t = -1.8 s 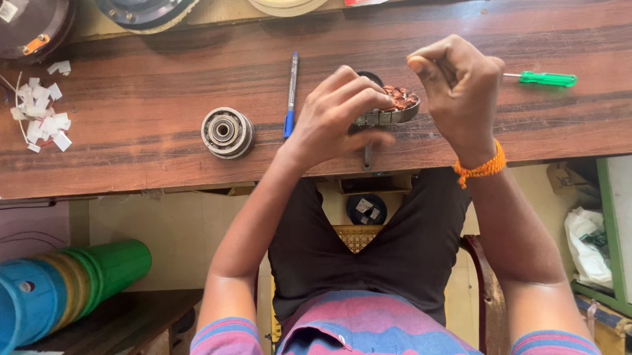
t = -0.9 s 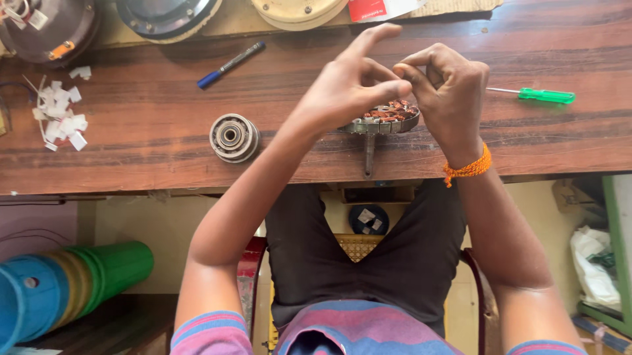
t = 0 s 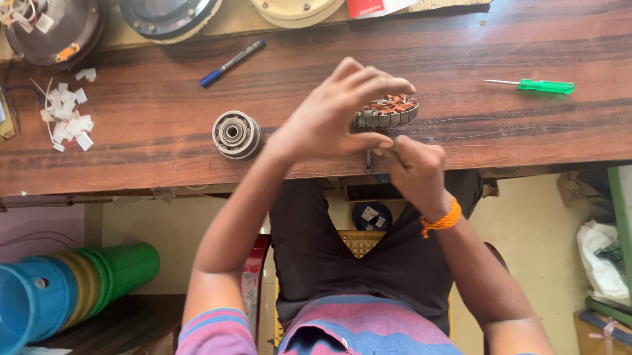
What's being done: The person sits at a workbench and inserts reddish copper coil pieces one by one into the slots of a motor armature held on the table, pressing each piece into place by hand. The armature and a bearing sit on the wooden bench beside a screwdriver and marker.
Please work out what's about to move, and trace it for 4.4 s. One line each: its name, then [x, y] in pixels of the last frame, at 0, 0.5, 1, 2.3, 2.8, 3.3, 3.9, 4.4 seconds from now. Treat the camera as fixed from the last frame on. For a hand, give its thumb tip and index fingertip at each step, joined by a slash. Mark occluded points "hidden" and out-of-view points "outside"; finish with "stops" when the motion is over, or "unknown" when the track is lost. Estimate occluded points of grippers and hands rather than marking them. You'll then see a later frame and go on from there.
left hand: [382, 138]/[405, 86] [392, 129]/[390, 107] [406, 119]/[399, 96] [402, 124]/[401, 93] [403, 120]/[396, 97] [412, 86]/[411, 69] [383, 106]/[389, 101] [405, 130]/[391, 96]
right hand: [378, 143]/[385, 150] [424, 105]/[432, 108] [414, 66]/[418, 74] [411, 134]/[410, 133] [429, 96]/[433, 99] [406, 67]/[417, 65] [392, 131]/[397, 127] [414, 128]/[416, 128]

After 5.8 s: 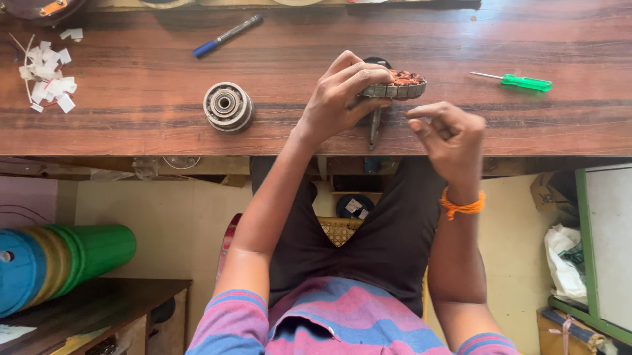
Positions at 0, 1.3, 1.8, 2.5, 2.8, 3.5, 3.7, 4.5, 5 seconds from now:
left hand: [390, 105]/[391, 74] [397, 109]/[394, 81] [405, 67]/[410, 60] [394, 108]/[384, 78] [394, 105]/[386, 75] [396, 72]/[400, 70] [370, 80]/[384, 78] [397, 105]/[392, 81] [407, 75]/[402, 53]
right hand: [411, 119]/[414, 115] [411, 63]/[414, 63] [413, 50]/[425, 47] [402, 125]/[397, 126] [429, 98]/[434, 97] [409, 58]/[421, 59] [397, 93]/[402, 88] [426, 98]/[430, 97] [411, 56]/[418, 53]

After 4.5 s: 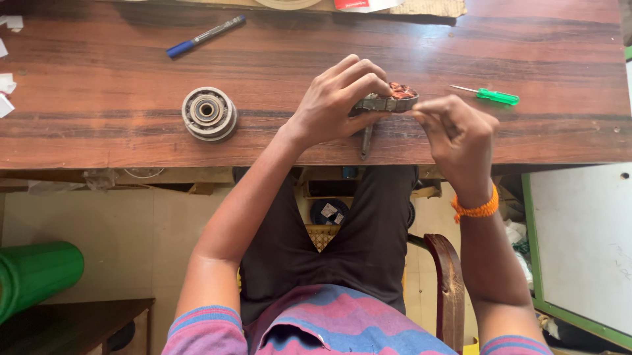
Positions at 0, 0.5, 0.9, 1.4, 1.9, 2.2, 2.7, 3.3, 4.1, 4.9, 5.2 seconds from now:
left hand: [387, 115]/[384, 93] [400, 88]/[394, 65] [364, 91]/[373, 89] [386, 114]/[378, 87] [386, 113]/[376, 89] [396, 83]/[381, 68] [362, 93]/[373, 87] [391, 114]/[377, 86] [394, 85]/[391, 74] [387, 121]/[394, 90] [388, 114]/[394, 88]
right hand: [417, 110]/[421, 109] [401, 68]/[408, 65] [384, 105]/[391, 105] [395, 133]/[390, 132] [411, 78]/[412, 79] [396, 65]/[402, 63] [381, 117]/[384, 111] [420, 117]/[424, 112] [409, 68]/[419, 69] [389, 132]/[388, 129] [424, 110]/[427, 107]

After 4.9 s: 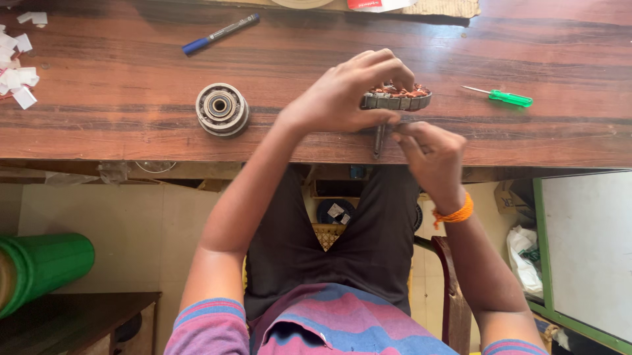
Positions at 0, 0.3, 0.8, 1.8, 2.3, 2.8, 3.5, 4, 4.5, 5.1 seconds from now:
left hand: [397, 120]/[405, 88] [398, 113]/[405, 87] [410, 91]/[394, 69] [388, 92]/[392, 88] [398, 116]/[394, 86] [402, 116]/[394, 88] [381, 92]/[388, 89] [398, 125]/[396, 90] [405, 114]/[397, 88] [405, 83]/[406, 79]
right hand: [399, 132]/[398, 128] [435, 110]/[438, 106] [415, 73]/[418, 69] [383, 121]/[389, 117] [413, 131]/[412, 127] [418, 86]/[423, 86] [403, 101]/[411, 104] [402, 129]/[403, 127] [423, 96]/[426, 97] [421, 63]/[433, 74]

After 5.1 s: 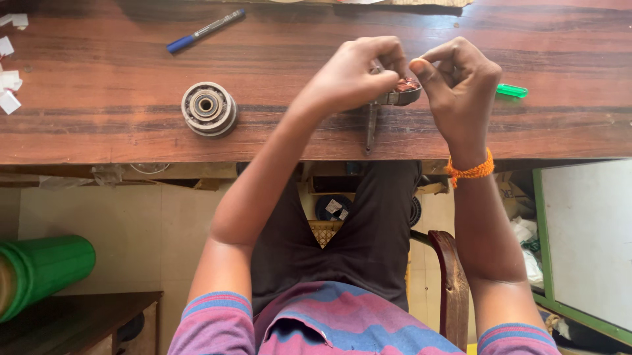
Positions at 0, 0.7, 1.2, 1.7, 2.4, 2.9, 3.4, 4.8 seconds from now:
left hand: [395, 76]/[396, 72] [382, 108]/[378, 82] [386, 106]/[374, 82] [397, 78]/[387, 63] [365, 86]/[374, 83] [390, 111]/[389, 83] [388, 112]/[385, 86] [392, 78]/[376, 76]
right hand: [411, 56]/[424, 67] [377, 131]/[380, 127] [413, 88]/[420, 89] [403, 53]/[422, 57] [392, 114]/[395, 107] [402, 121]/[397, 119] [420, 95]/[426, 99] [388, 56]/[395, 56]

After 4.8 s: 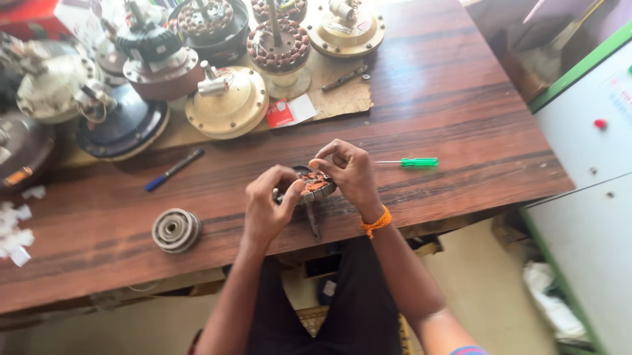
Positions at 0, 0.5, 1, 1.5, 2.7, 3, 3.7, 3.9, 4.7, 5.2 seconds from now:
left hand: [307, 181]/[300, 179] [308, 182]/[313, 178] [308, 194]/[314, 181] [302, 190]/[308, 182] [314, 203]/[318, 183] [308, 203]/[312, 183] [316, 202]/[312, 183] [316, 201]/[310, 182] [318, 201]/[310, 185] [313, 177]/[305, 155]
right hand: [312, 160]/[318, 159] [334, 162]/[342, 163] [316, 193]/[325, 194] [312, 206]/[319, 207] [325, 208]/[324, 204] [321, 209]/[321, 206] [323, 207]/[323, 206] [327, 203]/[328, 208] [320, 182]/[325, 182] [312, 162]/[325, 159]

